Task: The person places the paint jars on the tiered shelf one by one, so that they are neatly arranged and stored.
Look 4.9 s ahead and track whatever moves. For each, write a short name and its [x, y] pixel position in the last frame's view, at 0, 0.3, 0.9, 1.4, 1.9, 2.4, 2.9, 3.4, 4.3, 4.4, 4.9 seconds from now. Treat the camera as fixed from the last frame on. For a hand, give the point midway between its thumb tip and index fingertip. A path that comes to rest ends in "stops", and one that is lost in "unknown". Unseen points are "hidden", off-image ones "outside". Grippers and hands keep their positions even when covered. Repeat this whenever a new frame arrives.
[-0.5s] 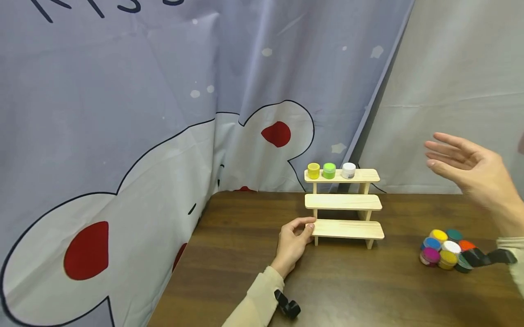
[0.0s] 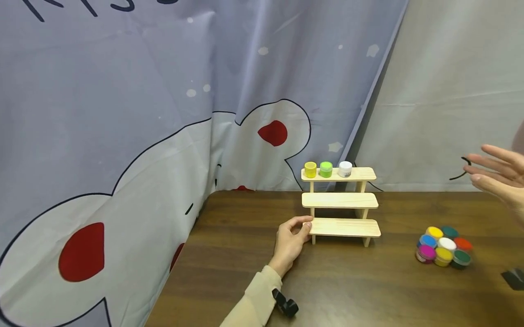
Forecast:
red-orange paint jar: [462, 246] [462, 246] [462, 246] [462, 246] [462, 246] [462, 246] [462, 244] [463, 245] [472, 209] [471, 203] [460, 181]
right hand: [470, 160] [484, 178] [468, 218] [460, 236] [457, 241] [455, 242] [454, 244] [454, 243] [466, 205] [466, 198] [452, 177]

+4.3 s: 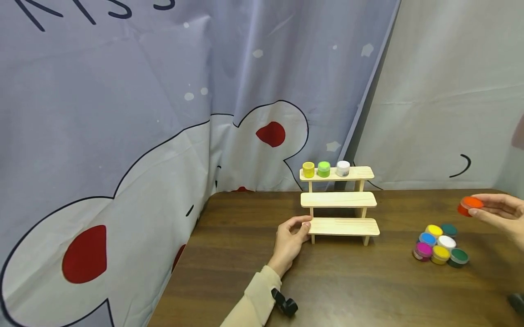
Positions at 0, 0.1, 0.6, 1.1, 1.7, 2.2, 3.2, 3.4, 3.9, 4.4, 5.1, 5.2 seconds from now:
red-orange paint jar: [470, 206] [469, 200] [457, 178] [434, 166] [403, 160] [381, 158] [364, 164] stops
right hand: [465, 202] [464, 196] [449, 175] [427, 166] [398, 159] [376, 156] [358, 163] [357, 165] [356, 166] [357, 168] [374, 157] [378, 157]

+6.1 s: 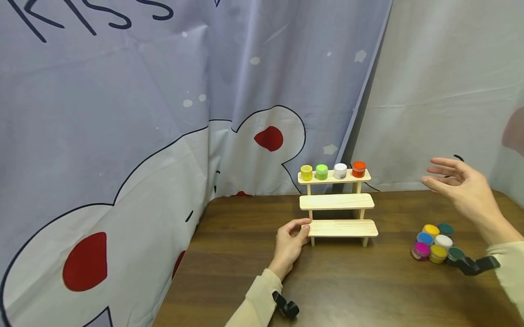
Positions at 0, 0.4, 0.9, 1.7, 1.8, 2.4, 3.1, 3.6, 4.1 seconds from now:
right hand: [419, 170] [442, 180] [456, 202] [456, 234] [453, 235] [448, 246] [447, 251] [447, 251] [453, 249]

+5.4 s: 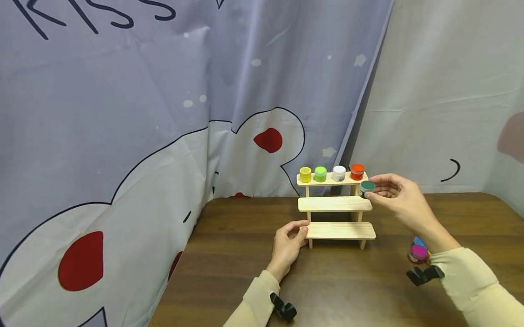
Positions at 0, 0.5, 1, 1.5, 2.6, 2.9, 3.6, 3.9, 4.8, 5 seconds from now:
dark green paint jar: [368, 189] [333, 187] [315, 191] [309, 198] stops
right hand: [364, 187] [329, 186] [311, 190] [306, 196] [307, 198] [307, 198] [310, 195] [314, 192] [397, 192] [414, 196]

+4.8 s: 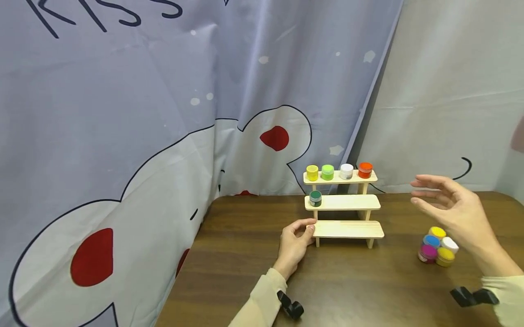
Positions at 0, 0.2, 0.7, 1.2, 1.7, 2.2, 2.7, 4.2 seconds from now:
mustard yellow paint jar: [445, 257] [445, 257] [445, 257] [445, 257] [445, 257] [444, 255] [445, 254] [462, 243]
right hand: [408, 190] [425, 194] [450, 211] [448, 235] [445, 250] [438, 253] [439, 252] [455, 240]

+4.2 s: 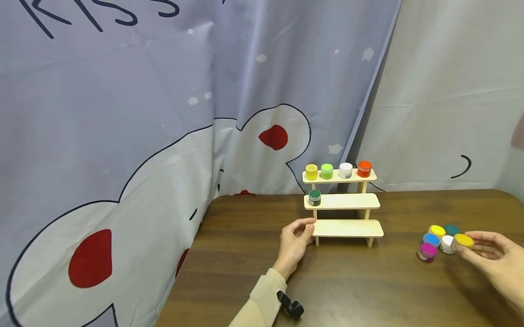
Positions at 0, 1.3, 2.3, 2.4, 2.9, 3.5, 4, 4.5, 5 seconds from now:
mustard yellow paint jar: [462, 243] [351, 189] [328, 197] stops
right hand: [455, 239] [345, 187] [324, 195] [324, 195] [325, 195] [328, 195] [329, 195] [347, 187] [399, 185]

